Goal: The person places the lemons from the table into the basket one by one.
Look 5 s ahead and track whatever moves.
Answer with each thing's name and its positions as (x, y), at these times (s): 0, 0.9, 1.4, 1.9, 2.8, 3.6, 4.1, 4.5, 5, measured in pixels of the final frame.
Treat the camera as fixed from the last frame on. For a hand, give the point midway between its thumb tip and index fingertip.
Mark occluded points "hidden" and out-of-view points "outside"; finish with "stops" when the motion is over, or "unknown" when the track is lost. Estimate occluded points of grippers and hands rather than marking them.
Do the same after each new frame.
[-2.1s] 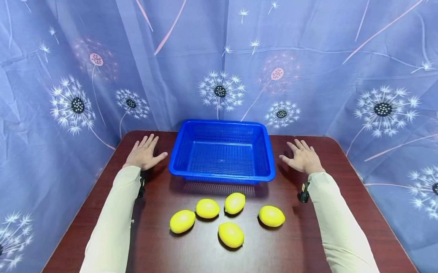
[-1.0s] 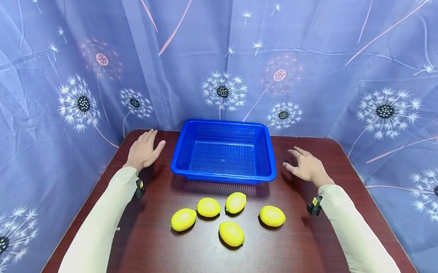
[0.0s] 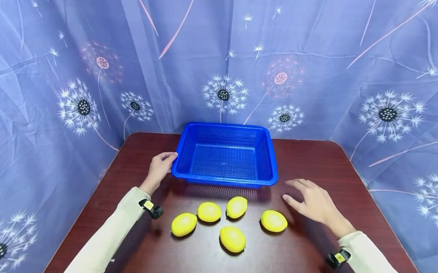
yellow lemon: (274, 221) (274, 221) (274, 221) (276, 197) (237, 148) (215, 140) (209, 146) stops
right hand: (287, 189) (272, 220) (272, 222) (275, 197) (236, 148) (215, 140) (210, 146) (209, 149) (210, 139)

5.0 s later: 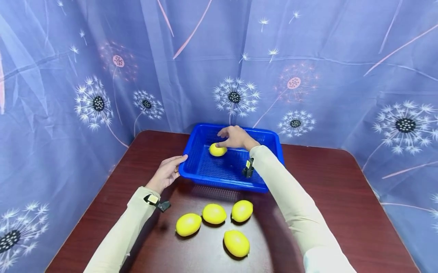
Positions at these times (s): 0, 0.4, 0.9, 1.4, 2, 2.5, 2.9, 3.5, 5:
yellow lemon: (237, 243) (237, 243) (237, 243) (237, 243) (237, 243) (237, 243) (237, 243) (237, 240) (243, 151)
right hand: (219, 141) (228, 139) (241, 158) (240, 203) (238, 233) (235, 243) (235, 244) (236, 239) (241, 150)

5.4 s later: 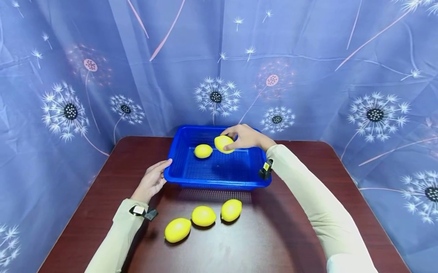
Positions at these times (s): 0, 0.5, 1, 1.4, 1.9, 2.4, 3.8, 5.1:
right hand: (224, 143) (224, 147) (223, 150) (223, 148) (225, 142) (232, 156) (233, 210) (231, 211)

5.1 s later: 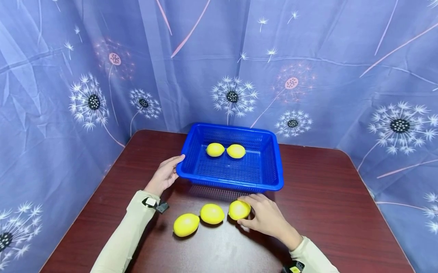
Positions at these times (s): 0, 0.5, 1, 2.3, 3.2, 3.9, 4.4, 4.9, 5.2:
yellow lemon: (240, 210) (241, 210) (242, 208) (237, 170) (233, 155) (230, 154) (227, 155) (224, 159) (224, 164)
right hand: (240, 212) (241, 212) (243, 210) (237, 171) (234, 155) (230, 154) (228, 155) stops

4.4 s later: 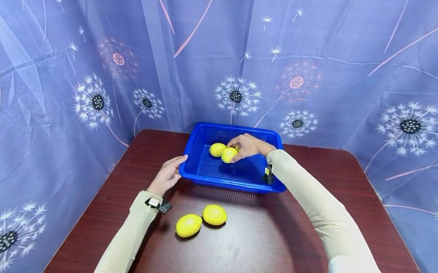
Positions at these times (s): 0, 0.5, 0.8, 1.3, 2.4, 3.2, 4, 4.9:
yellow lemon: (230, 155) (227, 159) (227, 165) stops
right hand: (231, 155) (229, 158) (228, 156) (231, 148) (230, 192) (217, 211) (212, 216) (217, 216)

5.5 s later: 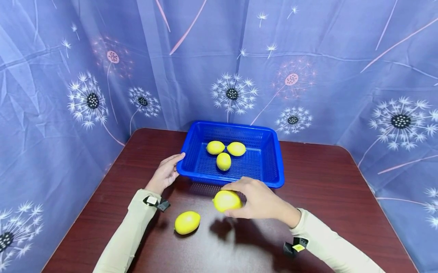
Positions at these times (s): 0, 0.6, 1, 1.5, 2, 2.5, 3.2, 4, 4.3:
yellow lemon: (227, 202) (236, 177) (239, 162) (239, 150) (240, 151) (241, 156) (239, 162) stops
right hand: (225, 203) (235, 177) (237, 162) (238, 151) (240, 151) (241, 157) (240, 154) (227, 162) (217, 179)

